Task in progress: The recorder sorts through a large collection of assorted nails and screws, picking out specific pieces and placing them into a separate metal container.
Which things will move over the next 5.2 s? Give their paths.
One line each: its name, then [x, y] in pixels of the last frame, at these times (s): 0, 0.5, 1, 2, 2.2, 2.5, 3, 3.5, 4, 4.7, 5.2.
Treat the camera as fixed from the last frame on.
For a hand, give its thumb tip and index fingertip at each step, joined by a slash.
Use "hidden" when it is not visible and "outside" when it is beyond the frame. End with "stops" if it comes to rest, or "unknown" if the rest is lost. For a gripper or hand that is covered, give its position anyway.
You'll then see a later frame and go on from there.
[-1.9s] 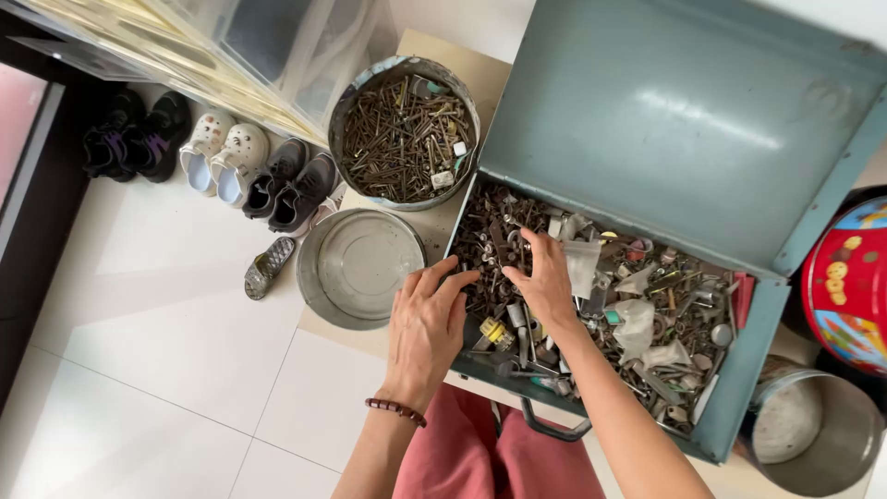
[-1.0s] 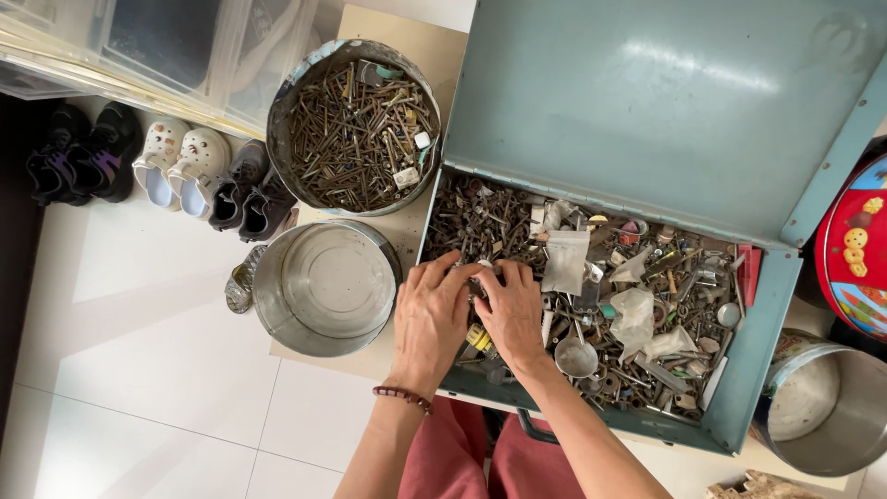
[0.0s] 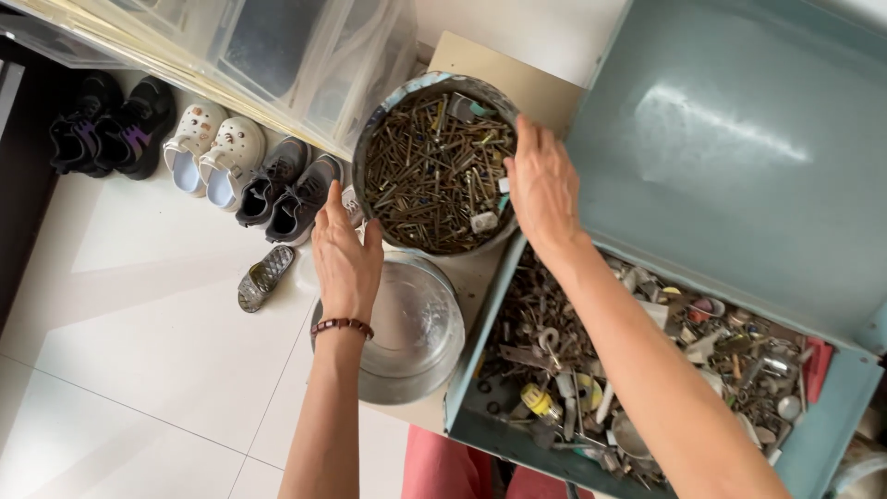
round printed tin full of nails: [438, 164] [439, 159] [433, 129] [688, 406] [681, 398] [679, 399] [659, 384] [663, 398] stops
empty round silver tin: [391, 328] [391, 328] [391, 328] [391, 328] [391, 328] [391, 328] [391, 328] [401, 322] [413, 314] [427, 282] [422, 283]
left hand: [371, 222]/[330, 182] [363, 210]/[345, 179] [336, 195]/[314, 145] [581, 379]/[589, 331] [584, 367]/[595, 325] [593, 360]/[598, 325] [603, 363]/[579, 311] [467, 325]/[458, 307] [489, 323]/[480, 302] [502, 288]/[497, 269] [589, 397]/[607, 363]
right hand: [509, 155]/[519, 119] [538, 129]/[528, 117] [548, 83]/[545, 77] [782, 435]/[787, 416] [770, 428]/[777, 410] [762, 426]/[767, 408] [756, 420]/[763, 406] [786, 441]/[803, 419] [756, 418]/[765, 405] [700, 404]/[708, 395] [693, 417]/[701, 405]

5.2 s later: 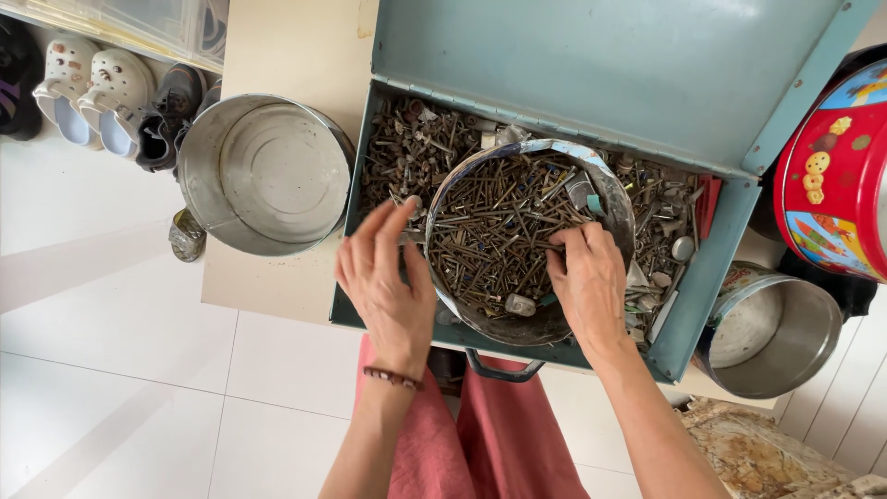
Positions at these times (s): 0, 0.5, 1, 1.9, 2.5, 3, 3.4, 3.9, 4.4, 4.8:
single rusty nail: hidden hidden hidden hidden hidden [529, 221] [434, 197] [335, 172] [349, 179] [353, 184]
left hand: [407, 242]/[405, 200] [473, 286]/[495, 254] [472, 276]/[491, 247] [509, 231]/[523, 197] [513, 200]/[518, 194] [509, 214]/[527, 204] [401, 213]/[396, 181] [322, 192]/[314, 178] [344, 195]/[334, 182] [347, 201]/[337, 184]
right hand: [554, 253]/[557, 238] [555, 255]/[562, 241] [556, 260]/[563, 253] [565, 223]/[563, 204] [557, 235]/[556, 215] [540, 233]/[547, 215] [514, 219]/[515, 209] [489, 208]/[492, 201] [533, 214]/[540, 209] [514, 206]/[538, 209]

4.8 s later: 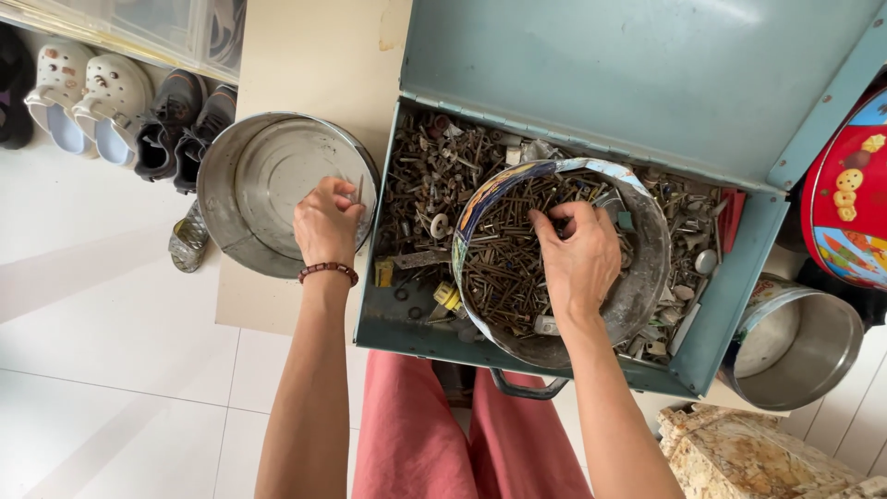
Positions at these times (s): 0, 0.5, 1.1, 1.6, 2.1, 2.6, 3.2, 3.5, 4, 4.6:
long dark nail: hidden hidden hidden hidden hidden [535, 232] [294, 263] [279, 223] hidden hidden
thin brown nail: hidden hidden hidden hidden [560, 244] [591, 233] [318, 241] [286, 203] [298, 205] [301, 207]
left hand: [358, 208]/[348, 191] [527, 257]/[524, 240] [551, 261]/[549, 232] [537, 257]/[532, 238] [540, 246]/[533, 241] [511, 247]/[509, 248] [263, 296]/[272, 295] [261, 246]/[265, 250] [296, 225]/[288, 232] [309, 221]/[300, 227]
right hand: [533, 216]/[557, 220] [599, 240]/[604, 230] [576, 256]/[589, 238] [574, 258]/[584, 239] [569, 256]/[578, 242] [601, 247]/[599, 230] [336, 255]/[339, 241] [297, 213]/[307, 206] [308, 210]/[323, 198] [310, 218]/[328, 192]

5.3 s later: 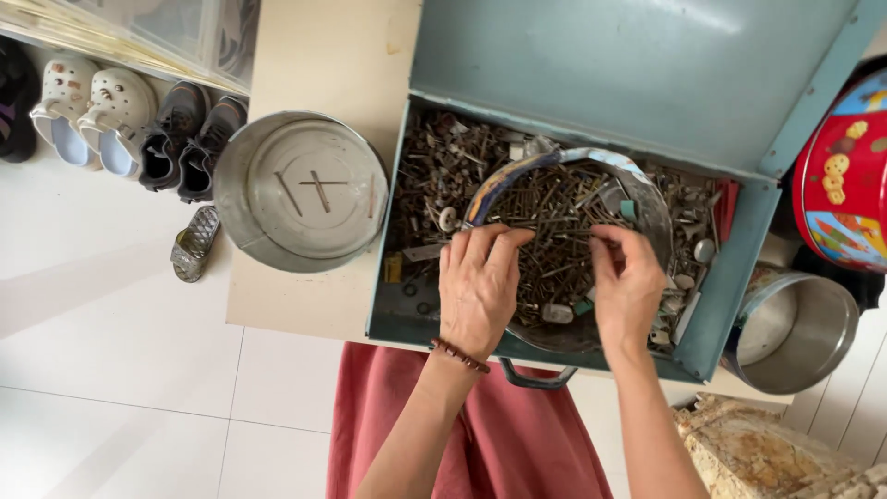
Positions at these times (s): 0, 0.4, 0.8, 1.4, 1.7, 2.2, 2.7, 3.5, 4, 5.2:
bunch of long rusty nails: hidden hidden hidden [595, 251] [571, 266] [534, 265] [532, 272] [534, 280] [517, 288] [528, 279]
left hand: [511, 252]/[521, 232] [529, 248]/[546, 212] [526, 244]/[543, 212] [563, 256]/[570, 227] [552, 256]/[571, 237] [506, 243]/[514, 213] [491, 245]/[519, 221] [502, 252]/[526, 232] [515, 270]/[505, 236] [528, 267]/[520, 235]
right hand: [593, 244]/[595, 233] [595, 233]/[599, 220] [599, 234]/[610, 224] [598, 266]/[592, 268] [578, 288]/[582, 281] [606, 225]/[614, 217] [602, 225]/[613, 219] [575, 258]/[584, 246] [539, 234]/[558, 234] [583, 232]/[589, 222]

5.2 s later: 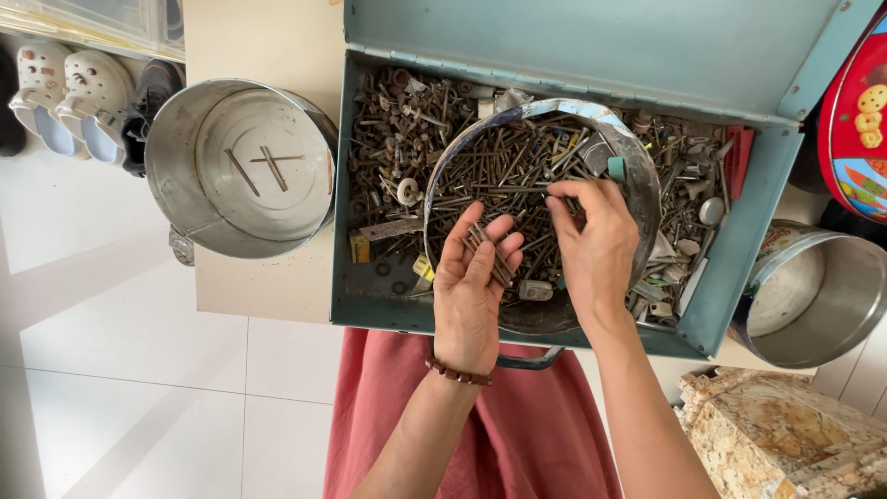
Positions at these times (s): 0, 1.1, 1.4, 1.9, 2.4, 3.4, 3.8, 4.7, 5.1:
bunch of long rusty nails: [489, 255] [505, 248] [507, 256] [517, 258] [392, 229] [253, 151] [254, 141] [289, 158] [289, 158]
left hand: [487, 241]/[480, 206] [481, 231]/[489, 202] [503, 243]/[499, 208] [517, 246]/[508, 203] [383, 227]/[382, 193] [268, 160]/[253, 144] [265, 160]/[243, 133] [550, 233]/[550, 194] [538, 239]/[544, 213]
right hand: [551, 199]/[558, 186] [536, 264]/[542, 254] [547, 277]/[552, 264] [591, 245]/[594, 235] [486, 249]/[485, 232] [298, 250]/[294, 241] [347, 259]/[341, 247] [573, 213]/[585, 180] [570, 227]/[583, 207]

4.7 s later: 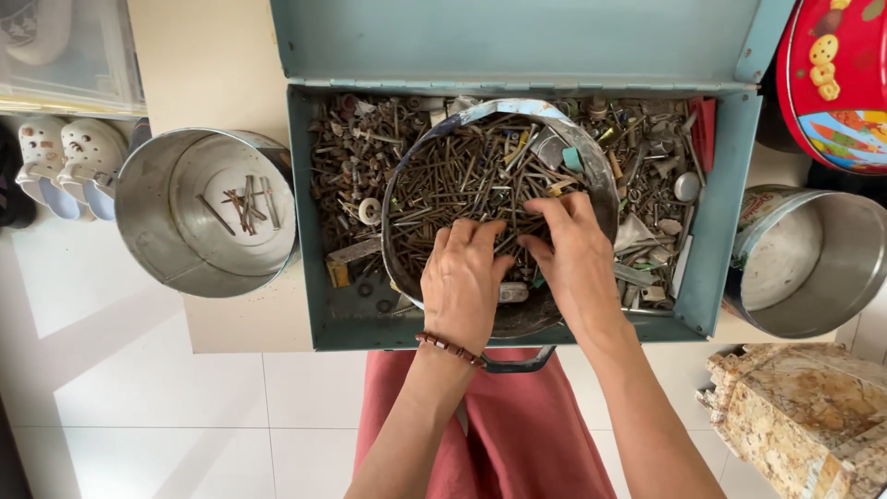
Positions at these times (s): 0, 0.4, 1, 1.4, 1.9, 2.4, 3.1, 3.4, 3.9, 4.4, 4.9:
few shiny silver nails: hidden hidden hidden [500, 256] [477, 275] [389, 292] [383, 268] [410, 269] [480, 272] [519, 276] [556, 262]
left hand: [505, 261]/[498, 223] [498, 266]/[498, 241] [495, 257]/[496, 248] [494, 261]/[486, 254] [438, 253]/[479, 235] [365, 283]/[377, 243] [354, 261]/[369, 224] [395, 264]/[399, 222] [469, 274]/[467, 236] [491, 284]/[494, 250] [464, 256]/[471, 249]
right hand: [527, 237]/[533, 204] [527, 251]/[538, 230] [519, 232]/[527, 220] [535, 228]/[550, 222] [502, 282]/[505, 270] [446, 251]/[450, 240] [458, 227]/[462, 218] [524, 238]/[527, 230] [545, 250]/[560, 226] [558, 239]/[505, 237] [604, 237]/[554, 219]

